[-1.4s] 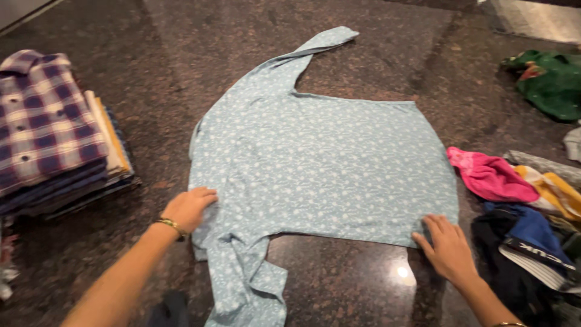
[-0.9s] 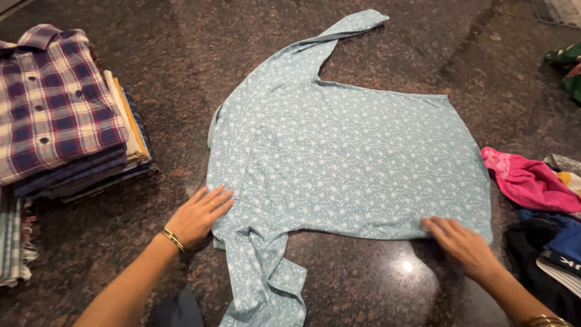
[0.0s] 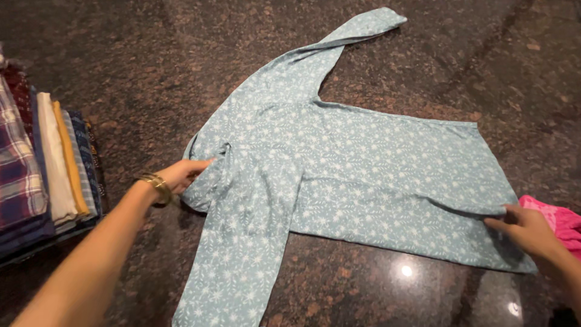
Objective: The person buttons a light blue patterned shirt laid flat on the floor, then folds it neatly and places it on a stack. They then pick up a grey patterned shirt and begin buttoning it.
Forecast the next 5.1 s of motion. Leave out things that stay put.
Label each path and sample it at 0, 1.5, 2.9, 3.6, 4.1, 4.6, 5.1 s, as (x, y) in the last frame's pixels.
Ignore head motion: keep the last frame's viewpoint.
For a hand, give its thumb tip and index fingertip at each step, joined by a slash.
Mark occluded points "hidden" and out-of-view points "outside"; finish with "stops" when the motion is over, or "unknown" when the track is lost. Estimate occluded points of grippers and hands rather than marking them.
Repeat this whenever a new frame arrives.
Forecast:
light blue floral shirt: (350, 177) (342, 181) (333, 163) (339, 165) (340, 166) (342, 166) (347, 170)
left hand: (209, 162)/(211, 176) (182, 222)/(186, 207) (285, 184)/(289, 161) (258, 66)/(276, 74) (307, 55)/(311, 63) (296, 8)/(302, 12) (292, 132)/(276, 65)
right hand: (488, 224)/(498, 221) (376, 216)/(370, 204) (326, 102)/(328, 98) (315, 167)/(322, 156) (354, 44)/(346, 42) outside/(353, 7) (422, 81)/(413, 65)

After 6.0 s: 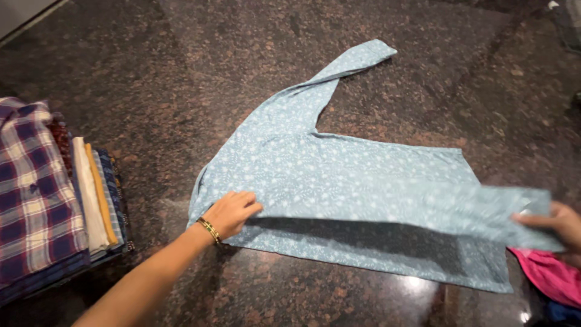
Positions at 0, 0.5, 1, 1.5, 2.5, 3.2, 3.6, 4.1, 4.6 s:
left hand: (244, 215)/(258, 209) (238, 229)/(250, 220) (279, 203)/(277, 201) (311, 219)/(315, 191) (226, 252)/(245, 229) (229, 241)/(253, 228) (214, 278)/(233, 256) (332, 190)/(333, 166) (324, 181)/(328, 162)
right hand: (517, 217)/(510, 210) (482, 248)/(482, 236) (442, 232)/(446, 211) (363, 236)/(359, 210) (425, 280)/(414, 246) (466, 281)/(435, 253) (447, 321)/(442, 282) (349, 211)/(353, 187) (480, 192)/(484, 175)

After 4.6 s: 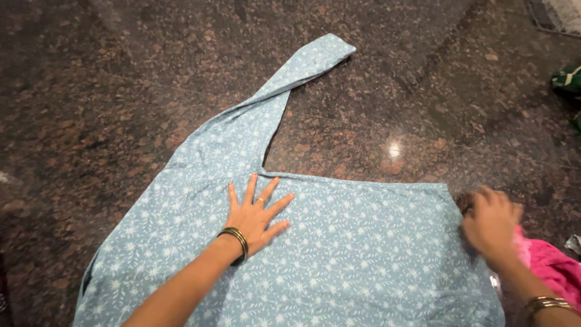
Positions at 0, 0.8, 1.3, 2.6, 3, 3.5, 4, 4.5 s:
light blue floral shirt: (292, 263) (312, 264) (319, 312) (288, 270) (294, 294) (295, 292) (295, 292) (299, 299)
left hand: (286, 223)/(289, 196) (248, 167)/(238, 170) (235, 270)/(227, 270) (162, 218)/(160, 211) (159, 236)/(156, 214) (143, 248)/(121, 221) (203, 275)/(191, 222) outside/(189, 290)
right hand: (469, 210)/(472, 189) (431, 196)/(425, 183) (459, 293)/(450, 281) (264, 188)/(249, 177) outside (197, 265)/(189, 240) (263, 263)/(249, 228) outside

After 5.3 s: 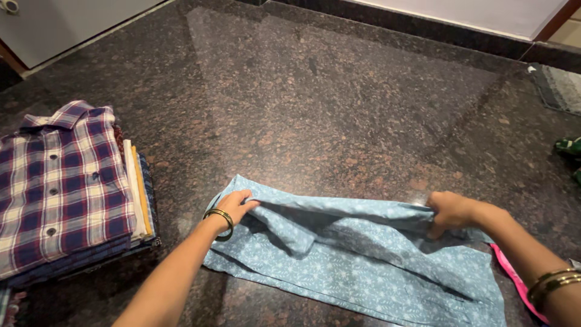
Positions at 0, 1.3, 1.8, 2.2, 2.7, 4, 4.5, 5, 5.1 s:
light blue floral shirt: (352, 256) (343, 263) (341, 264) (340, 257) (343, 252) (341, 242) stops
left hand: (257, 204)/(247, 204) (305, 262)/(312, 254) (253, 211)/(257, 200) (253, 196)/(249, 203) (252, 203)/(260, 187) (257, 206)/(266, 188) (301, 220)/(301, 193) (318, 259)/(323, 226) (321, 258)/(326, 224)
right hand: (434, 238)/(430, 222) (461, 261)/(463, 252) (452, 269)/(466, 263) (454, 273)/(472, 259) (456, 263)/(470, 250) (281, 251)/(274, 224) (297, 245)/(297, 221) (425, 275)/(447, 249) (431, 276)/(451, 252)

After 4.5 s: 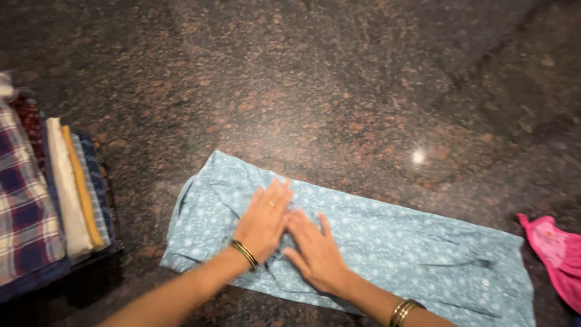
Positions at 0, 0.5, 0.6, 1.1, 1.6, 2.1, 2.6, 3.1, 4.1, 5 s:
light blue floral shirt: (345, 252) (345, 252) (345, 252) (345, 252) (345, 252) (345, 252) (367, 265) (322, 256) (312, 254) (310, 242)
left hand: (290, 221)/(289, 186) (313, 268)/(319, 224) (317, 268)/(323, 223) (433, 289)/(438, 246) (465, 304)/(477, 261) (473, 308)/(486, 266) (313, 246)/(308, 214) (223, 197)/(262, 214) (292, 241)/(288, 216) (297, 283)/(290, 237)
right hand: (286, 253)/(286, 220) (445, 277)/(474, 246) (451, 278)/(479, 248) (489, 275)/(511, 286) (503, 291)/(535, 246) (498, 294)/(498, 257) (485, 252)/(480, 200) (255, 242)/(262, 204) (328, 275)/(333, 229) (381, 244)/(387, 238)

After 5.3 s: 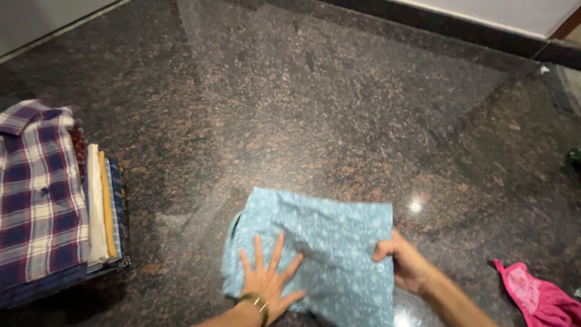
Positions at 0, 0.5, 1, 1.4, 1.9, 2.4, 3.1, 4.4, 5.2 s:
light blue floral shirt: (313, 259) (346, 154) (323, 225) (323, 225) (323, 225) (323, 225) (325, 228) outside outside
left hand: (302, 291)/(300, 251) (292, 184)/(289, 152) (299, 240)/(295, 211) (306, 246)/(300, 220) (315, 202)/(322, 188) (325, 209)/(325, 183) (303, 215)/(298, 211) outside (35, 175)/(33, 149)
right hand: (375, 255)/(361, 232) (337, 225)/(320, 203) (308, 228)/(320, 205) (317, 222)/(334, 195) (306, 229)/(320, 196) (342, 190)/(361, 173) (347, 225)/(347, 228) (32, 218)/(42, 164) outside/(7, 199)

